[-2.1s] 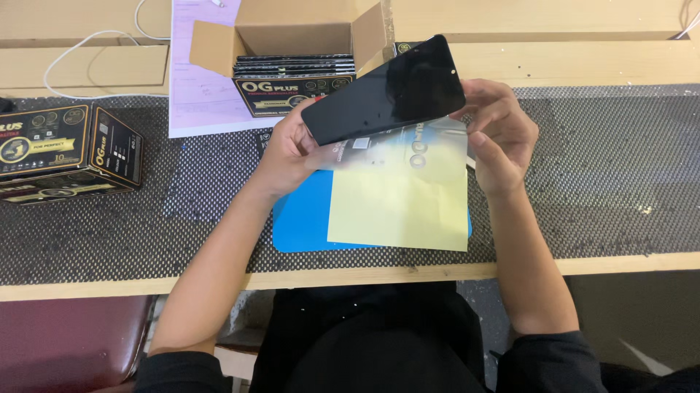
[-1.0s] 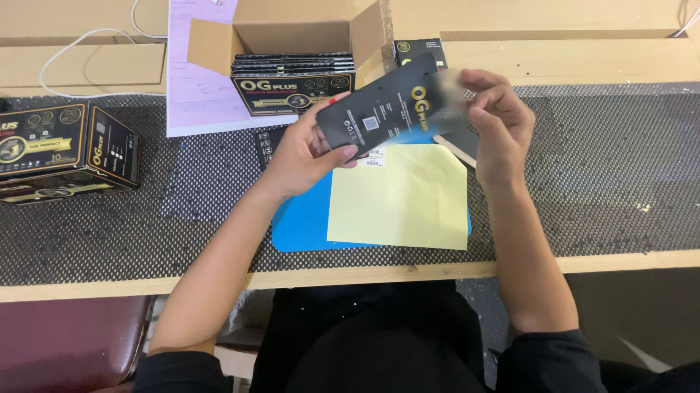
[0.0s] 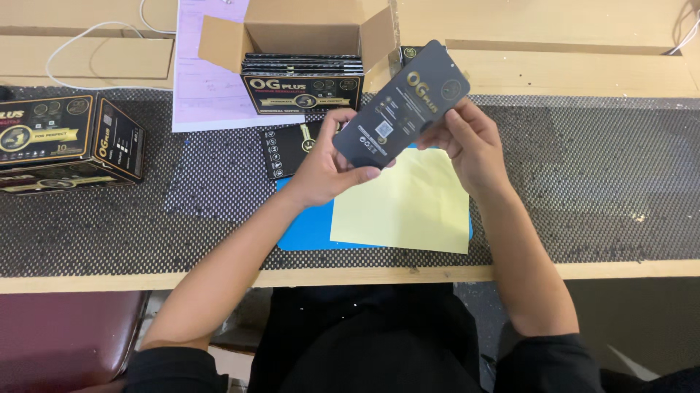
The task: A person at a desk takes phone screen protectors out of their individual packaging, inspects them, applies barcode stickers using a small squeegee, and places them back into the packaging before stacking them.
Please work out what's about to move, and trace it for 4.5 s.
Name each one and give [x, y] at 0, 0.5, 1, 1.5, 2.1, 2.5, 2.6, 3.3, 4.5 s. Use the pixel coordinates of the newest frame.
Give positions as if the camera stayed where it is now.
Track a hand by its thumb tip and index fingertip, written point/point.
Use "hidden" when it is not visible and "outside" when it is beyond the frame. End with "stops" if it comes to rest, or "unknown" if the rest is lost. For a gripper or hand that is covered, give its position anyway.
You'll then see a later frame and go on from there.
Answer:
phone screen panel with orange ribbon cable: [400, 106] [414, 133] [393, 187] [389, 197] stops
clear printed OG Plus film: [401, 107] [414, 135] [393, 187] [389, 197] stops
black OG Plus packaging sleeve: [301, 146] [318, 147] [313, 160] [280, 172] stops
small black squeegee with pale edge: hidden hidden hidden [463, 145] [474, 147] [485, 169] [491, 174] [403, 228] [405, 242]
left hand: [381, 178]/[362, 122] [357, 176]/[361, 132] [317, 193]/[329, 137] [375, 161]/[375, 146] [400, 145]/[394, 144] [401, 146]/[392, 145] [402, 144]/[393, 144] [400, 151]/[391, 152] [407, 144]/[397, 140]
right hand: [449, 114]/[433, 105] [449, 116]/[434, 114] [418, 161]/[408, 169] [462, 162]/[471, 144] [463, 166]/[481, 148] [491, 181]/[495, 168] [499, 183]/[501, 177] [418, 234]/[409, 231] [420, 259]/[395, 238]

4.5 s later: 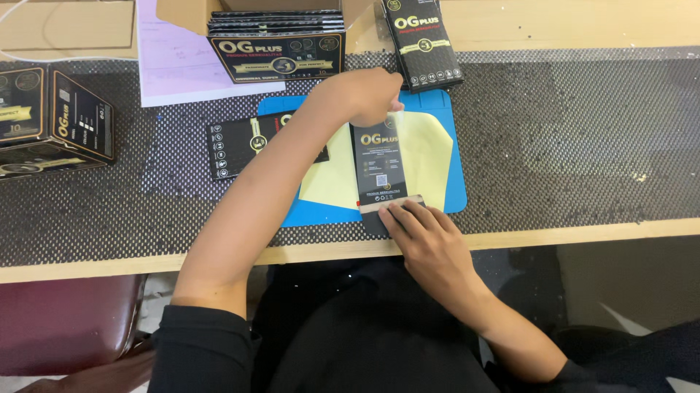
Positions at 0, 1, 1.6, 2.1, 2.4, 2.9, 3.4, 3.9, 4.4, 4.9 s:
small black squeegee with pale edge: [388, 214] [359, 112] [369, 188] [367, 188] [365, 190] [361, 188] [362, 187] [367, 200] [369, 209] [417, 172]
left hand: [394, 108]/[384, 105] [350, 112]/[346, 115] [358, 145]/[360, 123] [357, 147]/[359, 123] [356, 148]/[359, 124] [357, 148]/[359, 125] [355, 149]/[358, 126] [367, 166]/[353, 128] [368, 165]/[354, 126] [363, 154]/[353, 118]
right hand: [410, 231]/[384, 210] [381, 122]/[365, 109] [373, 196]/[380, 169] [371, 192]/[377, 167] [370, 193]/[375, 167] [362, 189]/[365, 170] [367, 192]/[357, 166] [376, 208]/[374, 181] [374, 213]/[374, 185] [415, 163]/[416, 156]

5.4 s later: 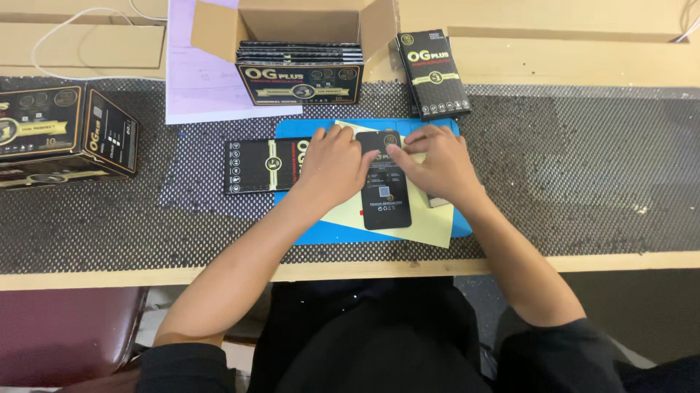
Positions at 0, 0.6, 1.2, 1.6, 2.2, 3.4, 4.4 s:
phone screen panel with orange ribbon cable: [383, 179] [364, 141] [420, 74] [422, 73] [416, 77] [491, 54] [414, 91]
left hand: [375, 155]/[352, 160] [351, 108]/[367, 117] [410, 178]/[409, 164] [402, 158]/[420, 172] [411, 167]/[413, 168] [432, 203]/[430, 173] [414, 180]/[417, 157]
right hand: [389, 150]/[400, 155] [408, 140]/[403, 112] [429, 132]/[421, 112] [435, 129]/[425, 111] [423, 134]/[414, 115] [498, 90]/[486, 79] [429, 124]/[418, 111]

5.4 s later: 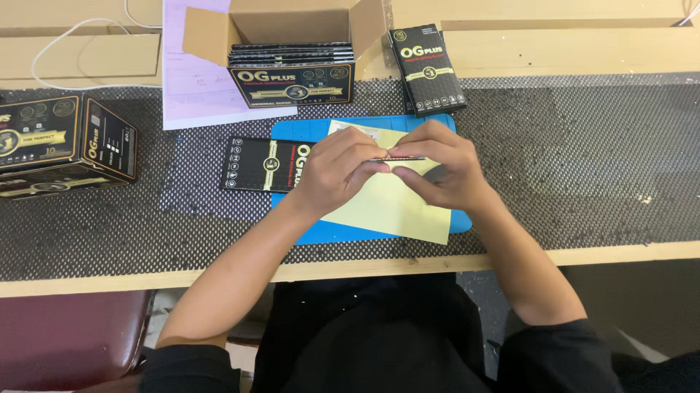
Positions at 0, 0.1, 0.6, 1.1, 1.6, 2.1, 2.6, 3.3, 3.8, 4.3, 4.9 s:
phone screen panel with orange ribbon cable: [394, 159] [395, 160] [394, 123] [391, 130] [388, 128] [387, 127] [378, 112] [384, 115] [383, 112] [406, 156] [394, 121]
clear printed OG Plus film: hidden hidden hidden hidden hidden hidden [378, 112] [384, 115] [383, 112] [408, 157] hidden
left hand: [388, 164]/[389, 155] [389, 163]/[390, 156] [363, 122]/[357, 122] [344, 119]/[341, 145] [337, 110]/[332, 138] [335, 112]/[329, 136] [309, 82]/[315, 83] [305, 86]/[333, 109] [277, 90]/[332, 95] [384, 182]/[396, 160] [369, 135]/[369, 123]
right hand: [392, 168]/[391, 153] [395, 159]/[392, 153] [441, 114]/[442, 115] [440, 113]/[433, 116] [440, 112]/[434, 115] [439, 114]/[436, 116] [457, 123]/[437, 105] [437, 118]/[445, 108] [436, 111]/[438, 109] [390, 160]/[398, 139] [389, 157]/[394, 153]

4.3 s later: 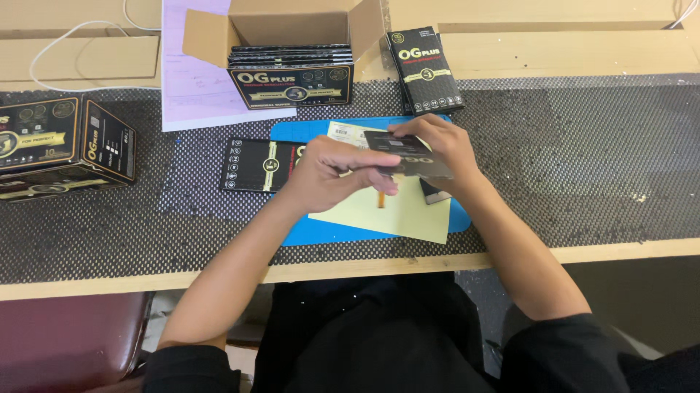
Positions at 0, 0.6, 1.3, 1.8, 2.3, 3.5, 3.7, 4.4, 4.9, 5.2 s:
phone screen panel with orange ribbon cable: [405, 155] [392, 121] [370, 91] [326, 75] [332, 91] [335, 105] [337, 105] [388, 126] [387, 124] [393, 128]
yellow sticker backing sheet: [383, 182] [383, 182] [383, 182] [380, 182] [392, 205] stops
small white barcode sticker: hidden hidden hidden hidden hidden [370, 160] [376, 158] [399, 132] stops
left hand: [384, 181]/[396, 159] [368, 134]/[368, 123] [365, 140]/[360, 98] [324, 99]/[314, 74] [325, 100]/[326, 91] [315, 109]/[330, 111] [317, 113]/[330, 113] [360, 137]/[370, 136] [360, 141]/[372, 132] [368, 146]/[377, 138]
right hand: [389, 159]/[397, 139] [388, 157]/[393, 153] [406, 143]/[384, 124] [380, 144]/[378, 127] [381, 150]/[374, 138] [378, 160]/[372, 162] [380, 160]/[380, 158] [393, 131]/[407, 112] [393, 125]/[413, 107] [400, 128]/[420, 96]

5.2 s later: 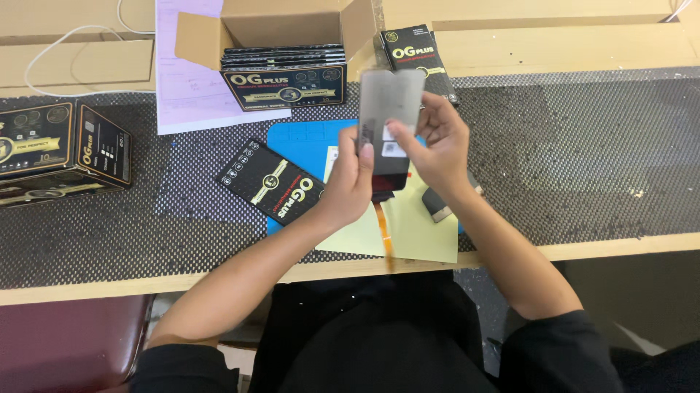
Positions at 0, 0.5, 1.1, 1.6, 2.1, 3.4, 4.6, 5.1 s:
phone screen panel with orange ribbon cable: [388, 129] [398, 129] [426, 93] [445, 76] [408, 97] [387, 102] hidden hidden
black OG Plus packaging sleeve: [273, 184] [273, 184] [276, 186] [324, 133] [320, 141] [332, 136] [284, 29] [285, 28]
small white barcode sticker: [393, 132] [403, 134] [434, 95] [453, 82] [406, 115] hidden hidden hidden
left hand: [363, 147]/[372, 139] [353, 147]/[357, 121] [321, 217]/[314, 162] [384, 155]/[355, 78] [376, 156]/[349, 88] [380, 155]/[353, 90] [299, 43]/[313, 35] [361, 137]/[352, 126]
right hand: [395, 128]/[414, 96] [411, 136]/[409, 117] [446, 103]/[483, 60] [460, 92]/[522, 59] [430, 109]/[460, 78] [401, 128]/[406, 106] [412, 115]/[406, 103] [419, 108]/[431, 73]

